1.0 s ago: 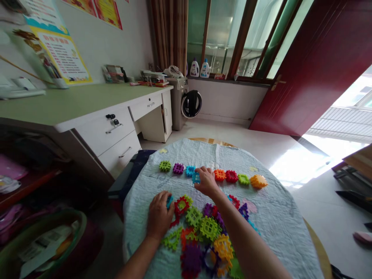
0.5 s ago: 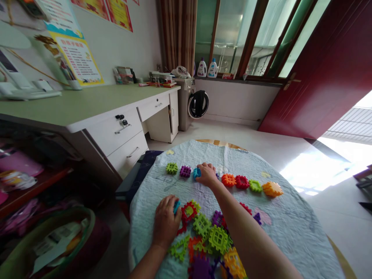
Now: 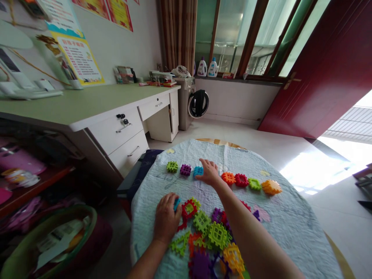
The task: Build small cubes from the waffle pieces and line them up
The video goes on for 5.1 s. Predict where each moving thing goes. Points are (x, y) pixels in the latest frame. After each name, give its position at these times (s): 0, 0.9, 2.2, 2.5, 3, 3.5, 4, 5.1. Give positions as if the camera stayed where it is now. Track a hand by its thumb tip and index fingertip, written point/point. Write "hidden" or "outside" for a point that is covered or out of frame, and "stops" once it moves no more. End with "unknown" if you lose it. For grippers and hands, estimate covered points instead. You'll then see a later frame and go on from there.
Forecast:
right hand: (198, 177)/(199, 161) (277, 231)/(273, 228) (275, 233)/(272, 229) (274, 232)/(272, 228) (231, 229)/(231, 214) (210, 264)/(202, 241) outside/(193, 256) (202, 277)/(195, 243)

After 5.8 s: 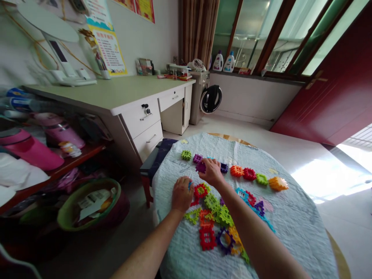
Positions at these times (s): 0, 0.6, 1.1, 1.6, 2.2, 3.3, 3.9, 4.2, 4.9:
solid purple waffle piece: (201, 167) (199, 157) stops
lime green waffle piece: (206, 188) (206, 188) (206, 188) (206, 188) (206, 188) (212, 181) (211, 189) stops
lime green lattice waffle piece: hidden hidden hidden hidden hidden hidden (228, 217) (227, 214) (232, 203)
right hand: (201, 173)/(201, 164) (198, 162)/(199, 152) (255, 201)/(255, 195) (274, 237)/(272, 229) (267, 229)/(266, 222) (215, 182)/(212, 182) (229, 203)/(227, 197) (226, 222)/(224, 208) (232, 206)/(235, 196)

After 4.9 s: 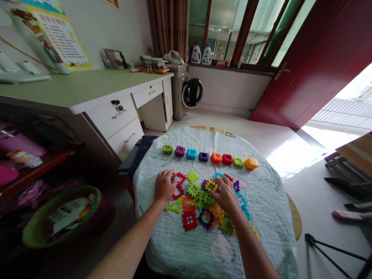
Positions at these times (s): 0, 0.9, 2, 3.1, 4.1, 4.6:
lime green waffle piece: (192, 177) (191, 176) (214, 168) (238, 161) (238, 161) hidden
lime green lattice waffle piece: (212, 186) (192, 173) (214, 166) (238, 160) stops
right hand: (212, 189)/(214, 180) (191, 180)/(195, 172) (212, 172)/(215, 165) (242, 163)/(240, 153) (249, 191)/(245, 188) (248, 192)/(245, 188)

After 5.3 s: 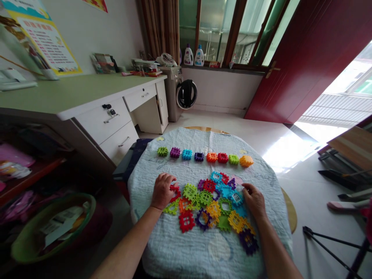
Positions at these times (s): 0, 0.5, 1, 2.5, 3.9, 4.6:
red waffle piece with hole: (174, 188) (178, 192) (178, 186) (192, 179) stops
red lattice waffle piece: (209, 186) (209, 186) (209, 186) (209, 185) (191, 175) (190, 177)
left hand: (174, 183)/(175, 182) (176, 191)/(179, 175) (177, 181)/(176, 180) (171, 178)/(172, 178) stops
right hand: (244, 189)/(241, 186) (237, 184)/(236, 181) (178, 194)/(175, 179) (212, 180)/(210, 178) (189, 180)/(194, 175) (190, 181)/(193, 176)

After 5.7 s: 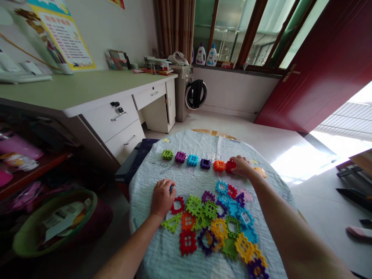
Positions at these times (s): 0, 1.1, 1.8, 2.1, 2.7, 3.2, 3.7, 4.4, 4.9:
right hand: (233, 171)/(229, 162) (251, 206)/(248, 200) (222, 187)/(220, 186) (216, 184)/(217, 174) (224, 203)/(222, 197) (227, 205)/(223, 193) (230, 200)/(225, 193) (229, 191)/(226, 190) (235, 200)/(230, 195)

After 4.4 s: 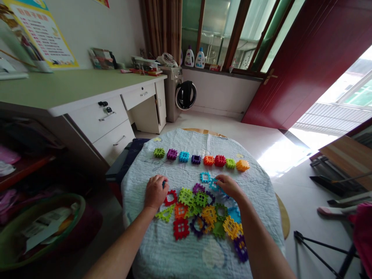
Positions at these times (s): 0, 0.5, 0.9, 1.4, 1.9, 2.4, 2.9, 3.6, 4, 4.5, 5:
blue window waffle piece: (205, 177) (205, 177) (205, 177) (205, 177) (205, 178) (204, 178) (185, 155) stops
blue lattice waffle piece: (214, 184) (216, 187) (214, 186) (205, 175) (205, 176) (204, 176) (185, 153) stops
right hand: (217, 182)/(215, 181) (223, 190)/(219, 186) (212, 190)/(216, 183) (207, 181)/(205, 172) (207, 182)/(203, 173) (206, 182)/(204, 173) (185, 159)/(186, 151) (200, 162)/(200, 154) (241, 186)/(241, 185) (242, 189)/(241, 189) (205, 204)/(203, 195)

